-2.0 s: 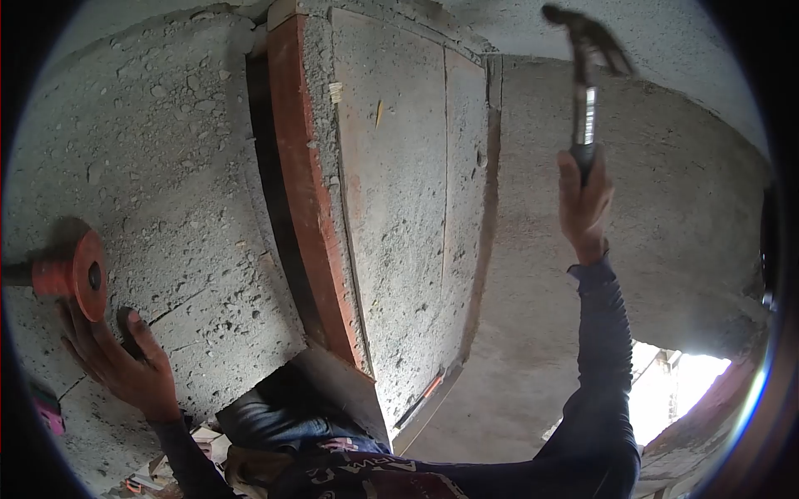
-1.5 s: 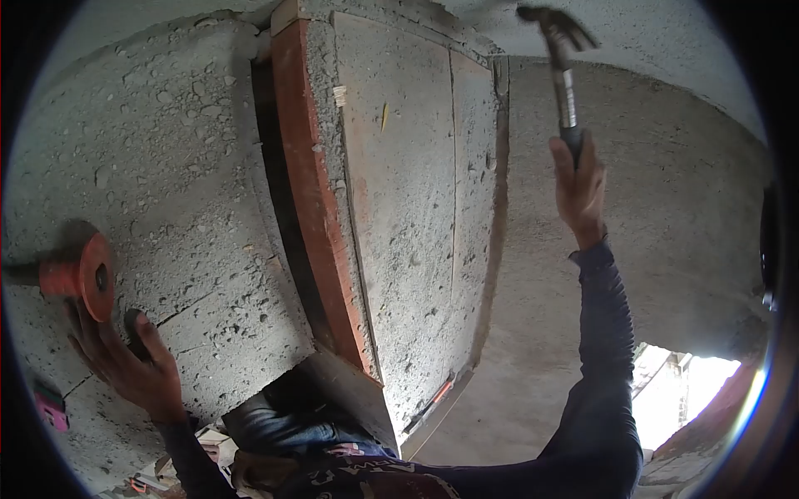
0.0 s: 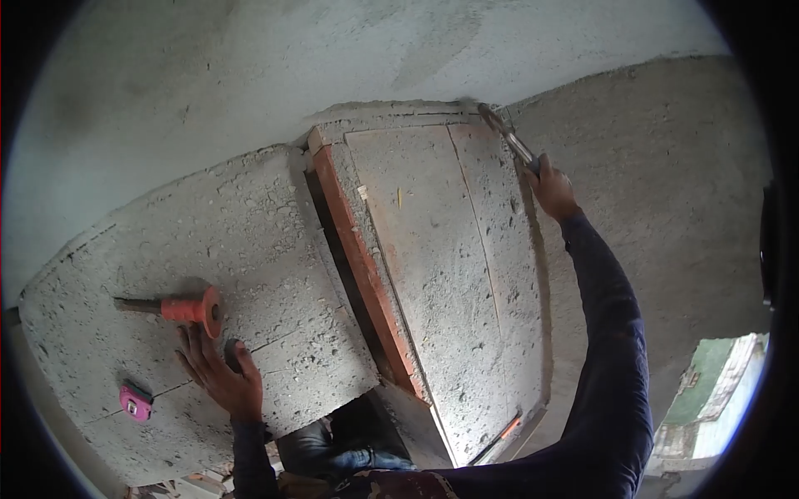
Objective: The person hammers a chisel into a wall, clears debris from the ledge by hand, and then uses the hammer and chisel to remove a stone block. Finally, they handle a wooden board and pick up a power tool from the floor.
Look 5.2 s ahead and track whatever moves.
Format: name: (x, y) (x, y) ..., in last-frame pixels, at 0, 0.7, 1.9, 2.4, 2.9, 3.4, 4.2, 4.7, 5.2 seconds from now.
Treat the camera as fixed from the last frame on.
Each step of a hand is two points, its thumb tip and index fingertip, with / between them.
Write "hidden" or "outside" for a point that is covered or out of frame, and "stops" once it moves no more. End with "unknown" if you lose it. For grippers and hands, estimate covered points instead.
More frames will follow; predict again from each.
claw hammer with steel shaft and dark grip: (516, 143) (484, 367) (560, 374) (532, 307) (536, 337) (532, 344) (529, 326) (531, 312) (535, 344)
chisel with orange hand guard: (178, 309) (183, 300) (525, 266) (526, 265) (527, 271) (525, 269) (521, 272) (523, 265) (522, 263)
left hand: (235, 345)/(202, 329) (178, 325)/(179, 290) (521, 280)/(536, 276) (521, 282)/(535, 274) (534, 279)/(536, 270) (531, 277)/(531, 266) (531, 273)/(530, 261) (533, 268)/(533, 261) (531, 265)/(532, 257)
right hand: (528, 172)/(540, 164) (488, 400)/(497, 389) (562, 373)/(554, 366) (534, 313)/(528, 315) (541, 326)/(533, 326) (533, 319)/(527, 321) (535, 311)/(529, 309) (535, 301)/(528, 304) (543, 329)/(535, 330)

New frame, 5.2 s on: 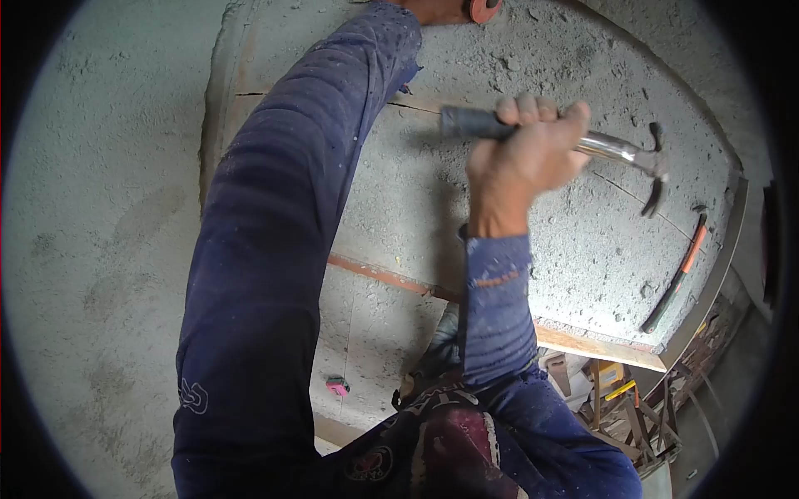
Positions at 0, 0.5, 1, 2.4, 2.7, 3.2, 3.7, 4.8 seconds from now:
claw hammer with steel shaft and dark grip: (584, 142) (484, 91) (618, 149) (465, 83) (465, 79) (508, 80) (556, 112) (532, 103)
chisel with orange hand guard: (474, 7) (458, 7) (456, 12) outside outside outside (394, 18) outside
left hand: outside (478, 4)/outside (476, 15)/(463, 3) (464, 2)/outside outside (457, 0)/outside (423, 34)/(428, 15) (449, 3)/outside
right hand: (575, 101)/(563, 111) (455, 85)/(454, 94) (630, 131)/(610, 142) (443, 74)/(447, 96) (432, 61)/(428, 78) (485, 59)/(473, 85) (537, 97)/(533, 119) (513, 82)/(506, 91)

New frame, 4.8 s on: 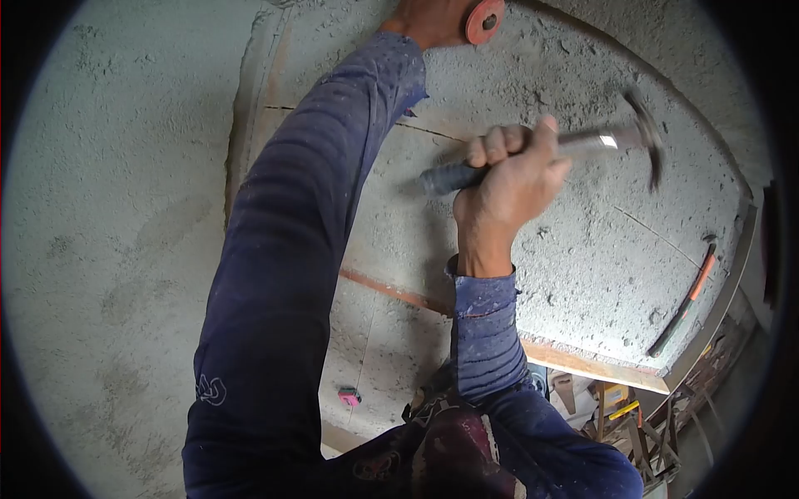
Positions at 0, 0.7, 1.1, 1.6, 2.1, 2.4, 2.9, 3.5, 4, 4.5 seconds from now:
claw hammer with steel shaft and dark grip: (564, 145) (585, 149) (600, 170) (570, 164) (467, 110) (466, 109) (558, 131) (493, 121) (425, 98) (477, 125)
chisel with orange hand guard: (464, 15) (451, 33) (441, 23) (449, 12) (441, 10) (437, 10) (415, 35) (421, 12) (413, 9) (387, 11)
left hand: (483, 30)/(472, 16) (485, 48)/(482, 29) (469, 37)/(459, 26) (473, 25)/(468, 14) (477, 22)/(468, 9) (473, 25)/(467, 12) (446, 47)/(449, 30) (448, 24)/(437, 11) (445, 15)/(437, 3) (413, 13)/(410, 0)
right hand: (548, 123)/(541, 131) (579, 136)/(574, 146) (622, 154)/(604, 159) (546, 124)/(541, 128) (449, 108)/(451, 123) (435, 103)/(440, 123) (532, 118)/(530, 128) (460, 104)/(458, 115) (435, 86)/(432, 102) (429, 99)/(426, 109)

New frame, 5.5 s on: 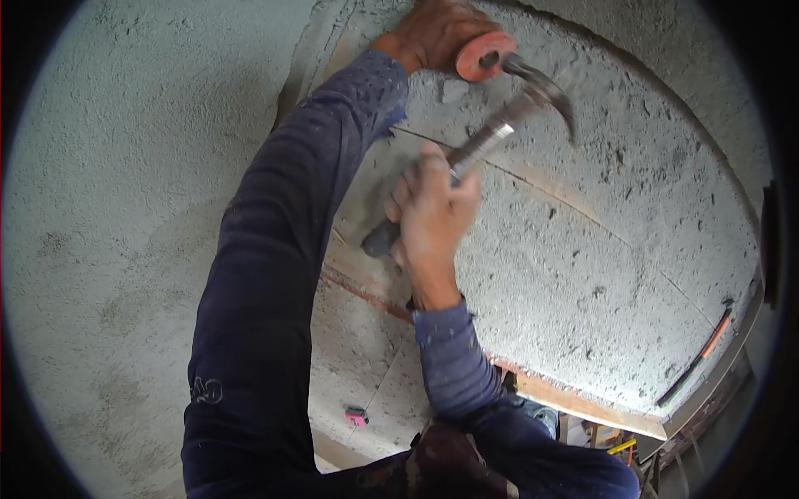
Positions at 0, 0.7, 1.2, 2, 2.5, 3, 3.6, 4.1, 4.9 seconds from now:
claw hammer with steel shaft and dark grip: (464, 160) (553, 203) (530, 146) (462, 117) (492, 134) (558, 177) (577, 183) (465, 107) (476, 118)
chisel with orange hand guard: (457, 40) (473, 30) (468, 22) (447, 14) (437, 15) (431, 21) (421, 19) (422, 11) (422, 9)
left hand: (496, 60)/(495, 41) (502, 45)/(492, 32) (506, 30)/(495, 16) (491, 28)/(482, 14) (473, 38)/(478, 13) (463, 40)/(474, 21) (447, 33)/(460, 11) (459, 32)/(467, 12) (453, 25)/(462, 3)
right hand: (432, 149)/(431, 164) (509, 143)/(501, 150) (475, 123)/(471, 134) (441, 117)/(438, 124) (453, 106)/(452, 124) (535, 134)/(530, 143) (526, 116)/(523, 126) (423, 104)/(434, 125) (432, 95)/(435, 101)

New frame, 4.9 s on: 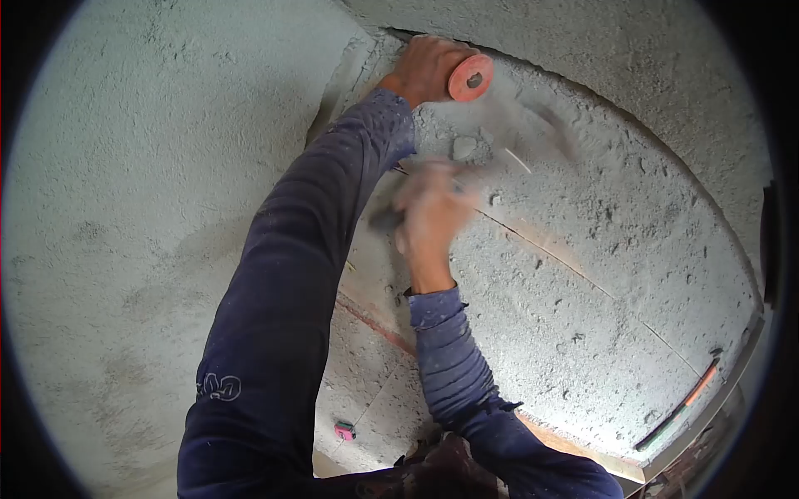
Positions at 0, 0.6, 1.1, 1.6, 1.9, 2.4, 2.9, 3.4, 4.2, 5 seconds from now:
claw hammer with steel shaft and dark grip: (474, 177) (466, 167) (455, 165) (567, 201) (574, 222) (439, 166) (499, 184) (447, 160) (473, 172) (495, 154)
chisel with orange hand guard: (442, 62) (439, 60) (437, 60) (432, 79) (432, 64) (430, 65) (430, 62) (431, 59) (419, 76) (421, 55)
left hand: (470, 80)/(479, 59) (471, 80)/(479, 58) (474, 84)/(478, 60) (456, 99)/(466, 80) (458, 81)/(468, 62) (454, 83)/(465, 63) (455, 89)/(463, 69) (461, 75)/(469, 52) (449, 94)/(451, 73) (450, 68)/(451, 50)
right hand: (438, 155)/(441, 159) (443, 171)/(440, 172) (414, 173)/(419, 176) (530, 177)/(537, 195) (569, 178)/(558, 201) (432, 152)/(434, 168) (436, 178)/(440, 187) (408, 160)/(413, 155) (431, 188)/(437, 192) (456, 159)/(463, 159)

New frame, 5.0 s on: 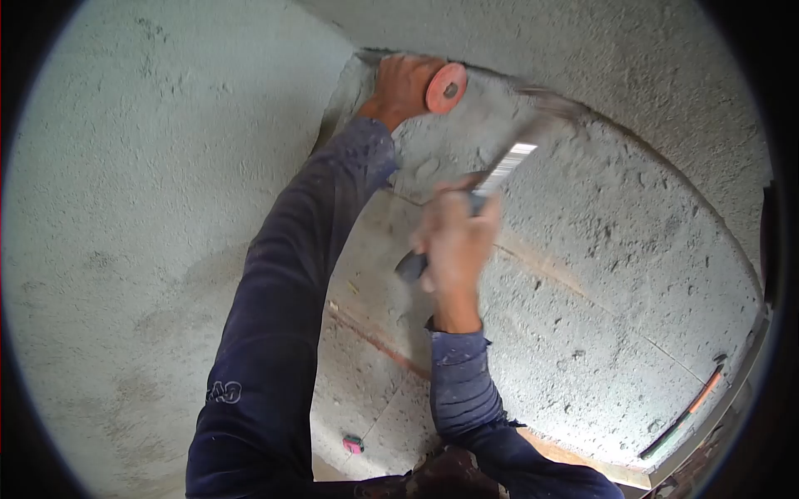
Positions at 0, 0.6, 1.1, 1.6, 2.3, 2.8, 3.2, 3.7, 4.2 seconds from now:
claw hammer with steel shaft and dark grip: (491, 182) (437, 174) (490, 193) (564, 235) (463, 183) (479, 184) (605, 243) (446, 181) (484, 196)
chisel with orange hand guard: (417, 76) (411, 78) (410, 128) (410, 73) (408, 75) (404, 96) (416, 79) (409, 74) (398, 116)
left hand: (447, 89)/(447, 70) (448, 93)/(445, 79) (449, 128)/(445, 108) (438, 86)/(434, 69) (437, 92)/(432, 75) (437, 114)/(429, 95) (441, 95)/(449, 72) (438, 89)/(441, 68) (431, 129)/(429, 105)
right hand: (452, 188)/(458, 189) (433, 194)/(441, 197) (442, 202)/(457, 199) (510, 185)/(513, 197) (427, 182)/(432, 193) (426, 201)/(442, 204) (558, 200)/(568, 222) (448, 181)/(457, 187) (434, 209)/(448, 211)

